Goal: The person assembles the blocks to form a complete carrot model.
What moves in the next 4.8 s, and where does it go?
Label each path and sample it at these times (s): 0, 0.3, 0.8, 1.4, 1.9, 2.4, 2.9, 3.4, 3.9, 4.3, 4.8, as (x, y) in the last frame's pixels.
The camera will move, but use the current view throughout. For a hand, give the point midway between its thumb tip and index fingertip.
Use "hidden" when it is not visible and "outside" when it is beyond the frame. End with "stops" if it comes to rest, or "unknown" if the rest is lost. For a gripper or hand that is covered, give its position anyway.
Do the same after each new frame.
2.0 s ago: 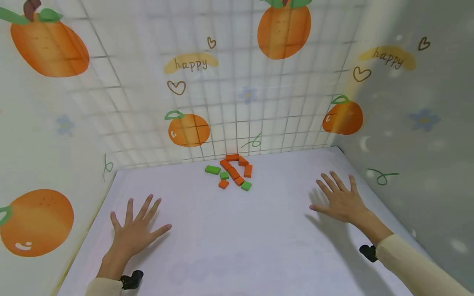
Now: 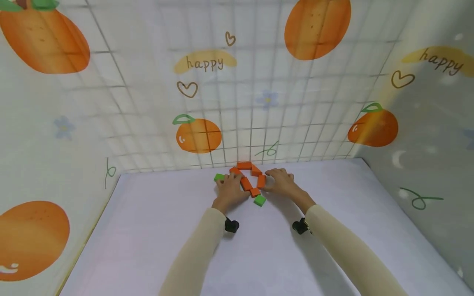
orange rectangular block: (246, 183) (244, 189) (232, 223) (229, 229) stops
orange rectangular block: (261, 181) (262, 181) (263, 181) (256, 208) (241, 226) stops
orange rectangular block: (236, 171) (236, 171) (236, 171) (236, 171) (236, 171) (236, 171) (236, 171) (236, 173) (236, 174) (239, 175) (248, 203)
left hand: (244, 185) (243, 190) (234, 223) (228, 227) (227, 231) stops
right hand: (261, 181) (260, 181) (263, 181) (256, 208) (241, 227) (238, 229) (247, 191) (236, 174) (234, 174) (236, 176) (244, 203)

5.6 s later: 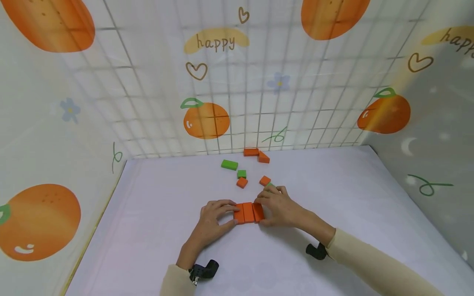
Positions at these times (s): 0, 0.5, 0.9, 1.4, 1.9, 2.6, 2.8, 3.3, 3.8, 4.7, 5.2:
orange square block: (265, 181) (265, 181) (265, 181) (262, 180) (259, 206) (248, 226) stops
orange square block: (242, 183) (242, 183) (242, 183) (242, 183) (242, 183) (242, 183) (242, 183) (242, 183) (242, 183) (250, 188) (259, 211)
right hand: (256, 213) (256, 202) (262, 180) (259, 182) (257, 207) (245, 227) (244, 228) (245, 225) (245, 185) (250, 189) (260, 213)

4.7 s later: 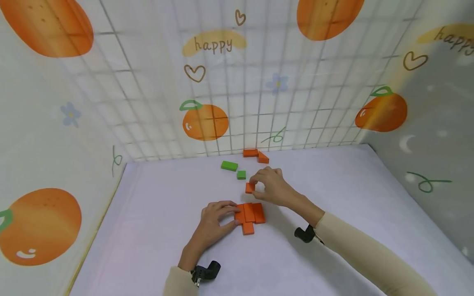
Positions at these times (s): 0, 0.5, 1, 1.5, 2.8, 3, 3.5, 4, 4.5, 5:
orange square block: (250, 188) (260, 211) (261, 226) stops
orange rectangular block: (250, 153) (250, 153) (250, 153) (250, 153) (250, 153) (250, 153) (250, 153) (251, 153) (246, 155) (250, 164)
right hand: (250, 189) (261, 213) (261, 227) (258, 228) (261, 173) (258, 161) (254, 154) (252, 153) (250, 156) (255, 166)

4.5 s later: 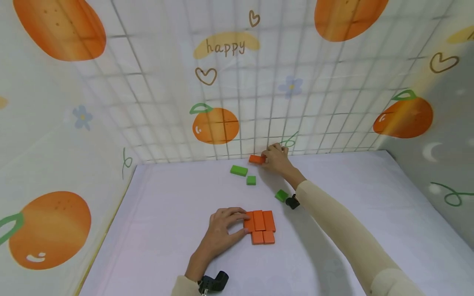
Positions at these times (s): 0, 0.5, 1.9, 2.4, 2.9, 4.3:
orange rectangular block: (256, 160) (261, 169) (267, 251) stops
right hand: (260, 161) (266, 171) (272, 250) (271, 250) (272, 235) (270, 164)

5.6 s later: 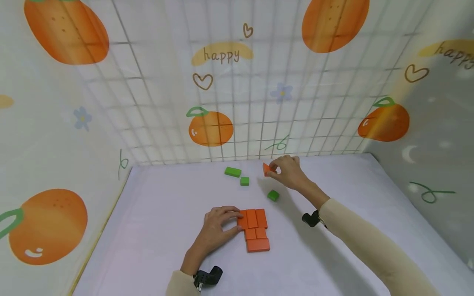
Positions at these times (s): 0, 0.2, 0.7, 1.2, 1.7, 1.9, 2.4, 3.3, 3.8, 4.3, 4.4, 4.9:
orange triangular block: (267, 170) (268, 177) (266, 210) (260, 247) (260, 254) stops
right hand: (267, 172) (269, 181) (269, 215) (262, 249) (261, 255) (261, 253) (260, 222) (238, 170) (236, 173) (235, 170) (236, 170) (239, 173)

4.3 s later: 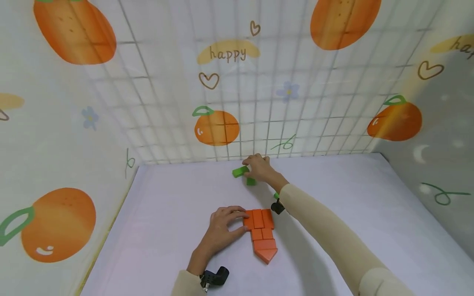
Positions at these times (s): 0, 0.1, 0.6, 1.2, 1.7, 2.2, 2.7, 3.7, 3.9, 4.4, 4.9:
green rectangular block: (240, 172) (240, 172) (243, 171) (255, 199) (256, 204) stops
green square block: (251, 182) (251, 182) (251, 182) (251, 182) (251, 182) (251, 182) (251, 181) (244, 196) stops
right hand: (241, 169) (242, 170) (245, 173) (257, 199) (258, 205) (259, 202) (251, 180) (245, 195) (244, 197) (251, 194) (279, 194)

